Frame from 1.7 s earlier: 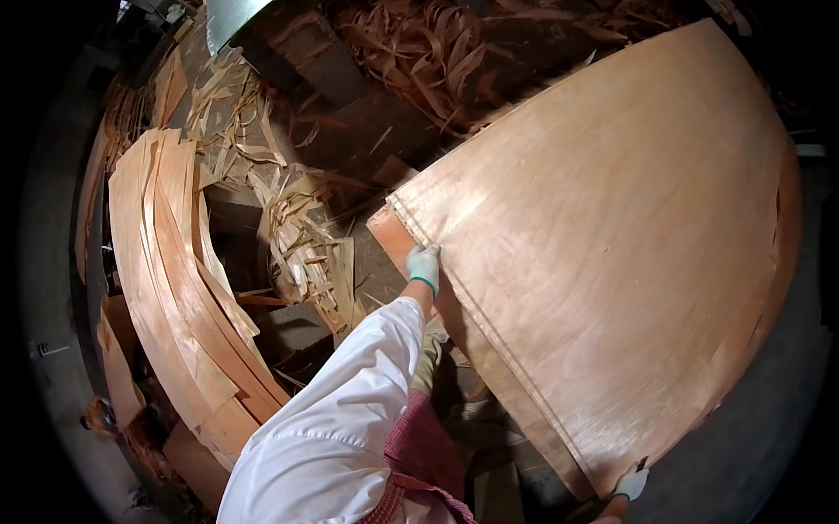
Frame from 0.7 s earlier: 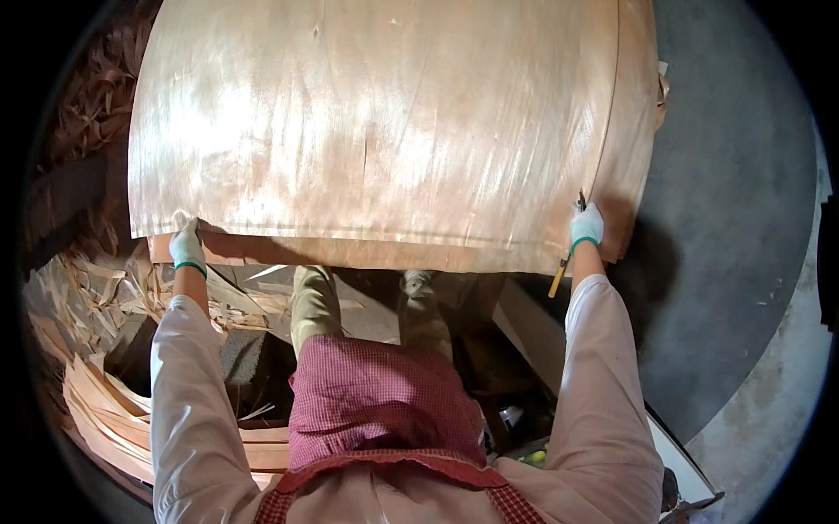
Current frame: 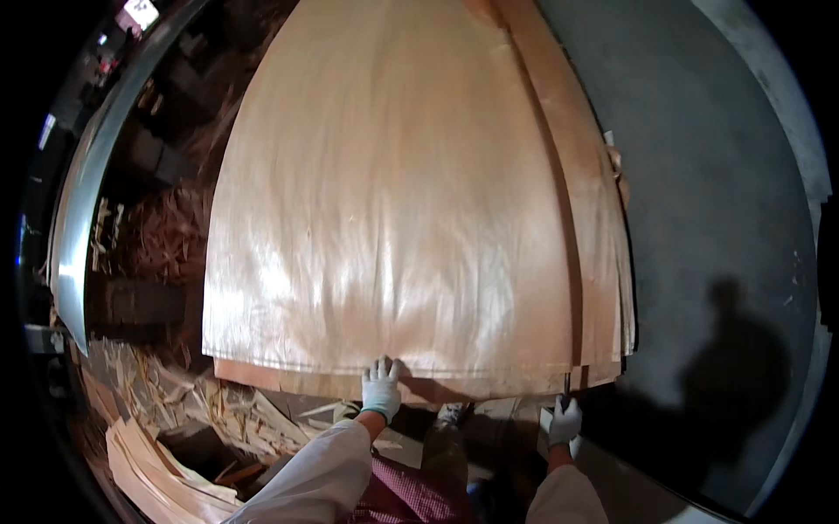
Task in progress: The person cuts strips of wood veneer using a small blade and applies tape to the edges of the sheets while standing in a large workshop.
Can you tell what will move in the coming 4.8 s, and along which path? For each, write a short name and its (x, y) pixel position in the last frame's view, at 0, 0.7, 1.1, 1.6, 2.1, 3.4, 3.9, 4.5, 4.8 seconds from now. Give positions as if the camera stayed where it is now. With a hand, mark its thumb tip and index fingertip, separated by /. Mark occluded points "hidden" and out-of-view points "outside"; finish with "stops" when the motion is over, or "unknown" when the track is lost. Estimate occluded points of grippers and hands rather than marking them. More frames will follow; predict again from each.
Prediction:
smooth wood veneer sheet: (393, 177) (436, 160) (430, 164) (437, 170) (438, 164) (396, 109) stops
long bamboo stick: (557, 183) hidden hidden hidden hidden (291, 121) (195, 155) (241, 250) (240, 281)
small dark knife: (565, 400) (622, 391) (609, 419) (584, 406) (634, 368) (374, 383) (387, 465) (403, 500) (399, 490)
left hand: (395, 390)/(394, 362) (387, 386)/(387, 356) (384, 386)/(386, 356) (384, 388)/(384, 356) (385, 386)/(385, 357) (287, 230)/(306, 245) (188, 270)/(196, 283) (221, 399)/(224, 400) (233, 461)/(231, 459)
right hand: (558, 395)/(566, 400) (618, 395)/(626, 396) (606, 420)/(609, 420) (577, 406)/(584, 408) (624, 368)/(635, 368) (367, 385)/(369, 379) (378, 469)/(377, 455) (389, 500)/(399, 498) (383, 484)/(384, 488)

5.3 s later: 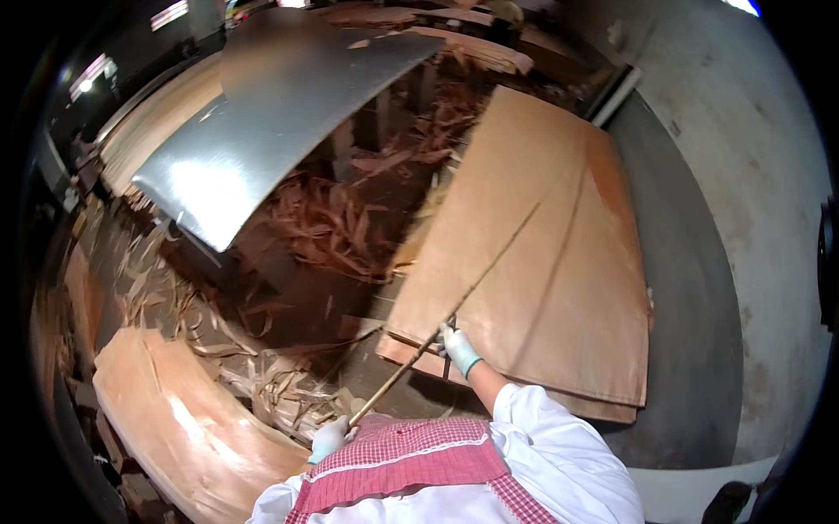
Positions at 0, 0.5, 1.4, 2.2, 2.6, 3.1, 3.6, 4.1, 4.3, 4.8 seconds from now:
long bamboo stick: (459, 308) (288, 290) (130, 201) (102, 179) (89, 181) (104, 154) (122, 140) stops
small dark knife: (448, 347) (321, 274) (142, 194) (104, 178) (116, 192) (134, 200) (134, 202) (117, 172) (114, 159) (112, 171)
cracked wood veneer sheet: hidden hidden (166, 129) (166, 129) (166, 129) (166, 129) (150, 143) (140, 147) (140, 144) (143, 137)
left hand: (357, 428)/(347, 426) (223, 360)/(218, 357) (106, 317)/(102, 314) (86, 248)/(85, 254) (71, 229)/(70, 234) (82, 198)/(80, 202) (95, 190)/(95, 193) (99, 185)/(97, 188) (103, 182)/(102, 185) (111, 202)/(115, 201)
right hand: (441, 327)/(436, 335) (321, 258)/(319, 265) (139, 191)/(139, 195) (104, 173)/(104, 176) (113, 189)/(115, 190) (131, 196)/(136, 201) (132, 203)/(134, 203) (116, 171)/(118, 172) (112, 161)/(115, 160) (110, 170)/(112, 170)

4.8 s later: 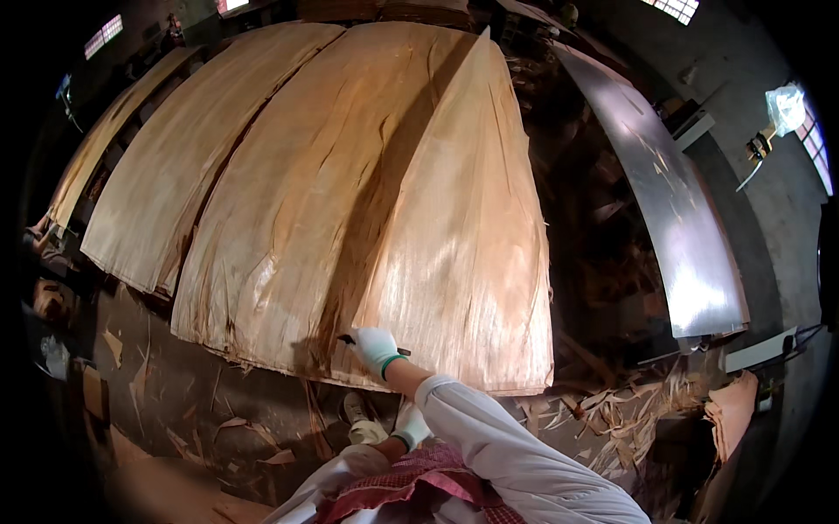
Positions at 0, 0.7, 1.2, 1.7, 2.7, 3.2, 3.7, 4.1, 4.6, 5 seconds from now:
long bamboo stick: (359, 242) (254, 245) (200, 288) (244, 293) (219, 333) (223, 356) (314, 441) outside (599, 512) (673, 430)
small dark knife: (371, 345) (416, 346) (375, 346) (345, 353) (233, 295) (268, 291) (344, 363) (494, 461) (620, 437) (695, 349)
cracked wood veneer sheet: (374, 196) (307, 216) (288, 232) (281, 237) (251, 201) (285, 204) (333, 204) (419, 214) (563, 237) (645, 188)
left hand: (438, 416)/(435, 405) (246, 370)/(244, 378) (206, 365)/(204, 372) (244, 366)/(243, 374) (227, 348)/(234, 363) (202, 343)/(227, 344) (240, 363)/(248, 352) (429, 482)/(444, 470) (592, 460)/(602, 447) (687, 363)/(686, 355)
right hand: (349, 343)/(356, 340) (406, 348)/(402, 341) (359, 349)/(366, 352) (327, 352)/(337, 350) (215, 301)/(235, 301) (253, 289)/(254, 291) (330, 362)/(338, 370) (484, 462)/(484, 456) (617, 438)/(617, 429) (689, 351)/(688, 344)

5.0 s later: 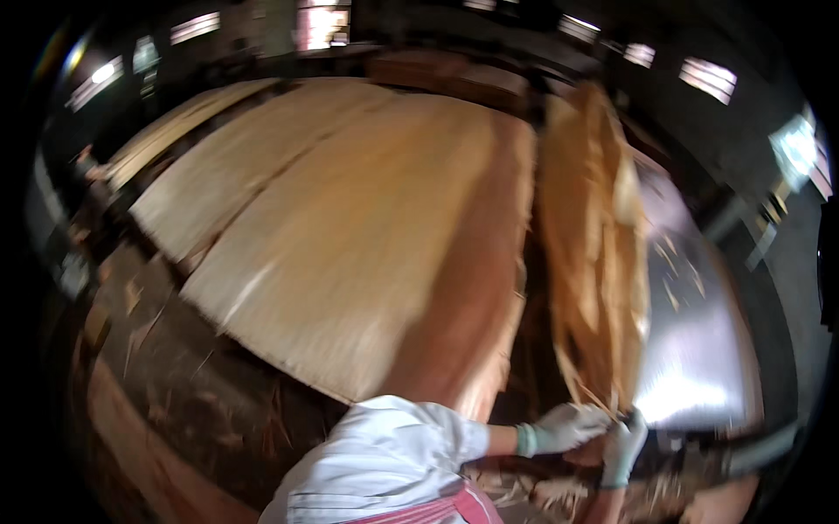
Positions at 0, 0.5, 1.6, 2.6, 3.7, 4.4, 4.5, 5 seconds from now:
long bamboo stick: (578, 512) (675, 444) (673, 435) (683, 436) (691, 430) (684, 430) stops
small dark knife: (627, 418) (689, 385) (671, 392) (670, 376) (700, 387) (683, 375) (682, 375) (661, 411)
cracked wood veneer sheet: (596, 242) (686, 271) (664, 314) (672, 335) (690, 350) (699, 341) (701, 339) (688, 332)
left hand: (602, 430)/(606, 421) (675, 385)/(675, 380) (640, 405)/(641, 396) (661, 412)/(656, 406) (680, 444)/(677, 447) (671, 450)/(670, 454) (670, 449)/(669, 453) (670, 434)/(668, 435)
right hand: (618, 420)/(617, 410) (684, 386)/(683, 378) (669, 398)/(670, 395) (670, 381)/(668, 375) (698, 397)/(702, 384) (682, 380)/(686, 372) (682, 381)/(686, 373) (663, 416)/(663, 410)

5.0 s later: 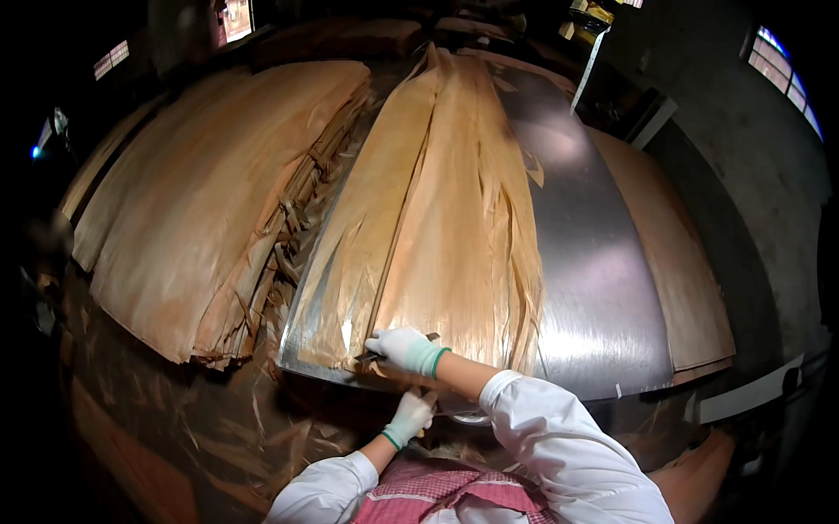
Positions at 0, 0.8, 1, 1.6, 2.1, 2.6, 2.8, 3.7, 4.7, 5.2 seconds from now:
long bamboo stick: (422, 390) (613, 406) (636, 405) hidden hidden (672, 377) (658, 402) hidden (637, 389) (637, 389)
small dark knife: (371, 351) (615, 288) (633, 300) (628, 323) (635, 321) (662, 268) (652, 309) (619, 294) (590, 355) (577, 362)
cracked wood veneer sheet: (426, 216) (516, 233) (533, 247) (522, 237) (520, 241) (534, 253) (530, 249) (522, 214) (534, 257) (534, 257)
left hand: (436, 394)/(436, 395) (546, 401)/(539, 407) (439, 381)/(442, 384) (420, 393)/(416, 393) (422, 391)/(419, 390) (431, 388)/(427, 387) (422, 391)/(415, 389) (417, 353)/(410, 347) (491, 378)/(478, 369) (548, 385)/(549, 371)
right hand: (381, 360)/(378, 349) (608, 290)/(607, 289) (627, 303)/(628, 306) (625, 325)/(632, 327) (632, 325)/(639, 325) (651, 269)/(646, 274) (645, 309)/(646, 316) (616, 300)/(623, 299) (579, 362)/(591, 352) (571, 369)/(581, 362)

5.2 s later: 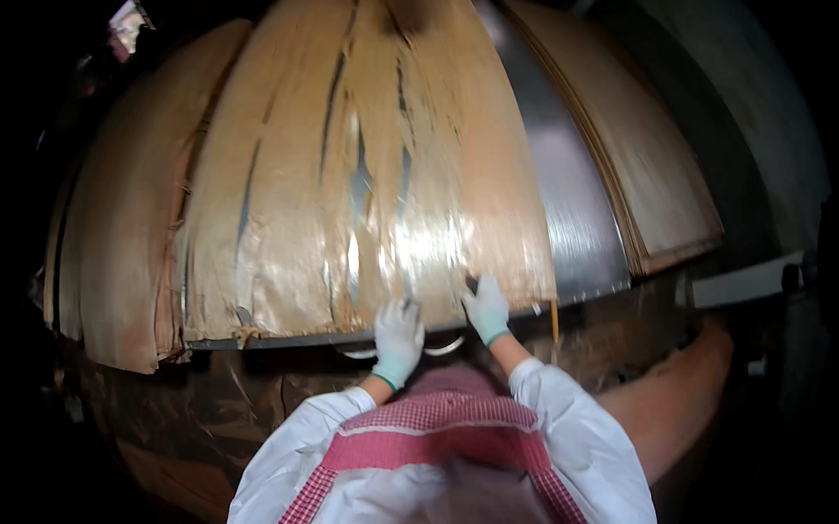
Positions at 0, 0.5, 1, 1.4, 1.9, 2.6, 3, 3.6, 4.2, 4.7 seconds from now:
long bamboo stick: (554, 318) (554, 318) (548, 167) (504, 172) (485, 146) (482, 122) (478, 123) (488, 129) (526, 170) (534, 143)
small dark knife: (472, 283) (551, 251) (625, 262) (641, 251) (613, 271) (608, 265) (608, 269) (606, 263) (558, 270) (589, 245)
cracked wood veneer sheet: (367, 170) (389, 151) (438, 132) (431, 139) (420, 129) (416, 124) (412, 125) (415, 121) (388, 149) (388, 149)
left hand: (419, 324)/(415, 308) (492, 323)/(478, 315) (555, 295)/(553, 304) (483, 305)/(504, 314) (470, 298)/(471, 305) (465, 276)/(468, 286) (462, 276)/(463, 287) (471, 284)/(478, 292) (563, 308)/(563, 312) (347, 335)/(338, 333)
right hand: (464, 293)/(480, 282) (550, 258)/(545, 250) (620, 263)/(617, 261) (630, 254)/(629, 251) (602, 273)/(607, 265) (599, 268)/(606, 260) (600, 272)/(606, 267) (598, 264)/(602, 262) (558, 274)/(555, 272) (579, 244)/(575, 243)

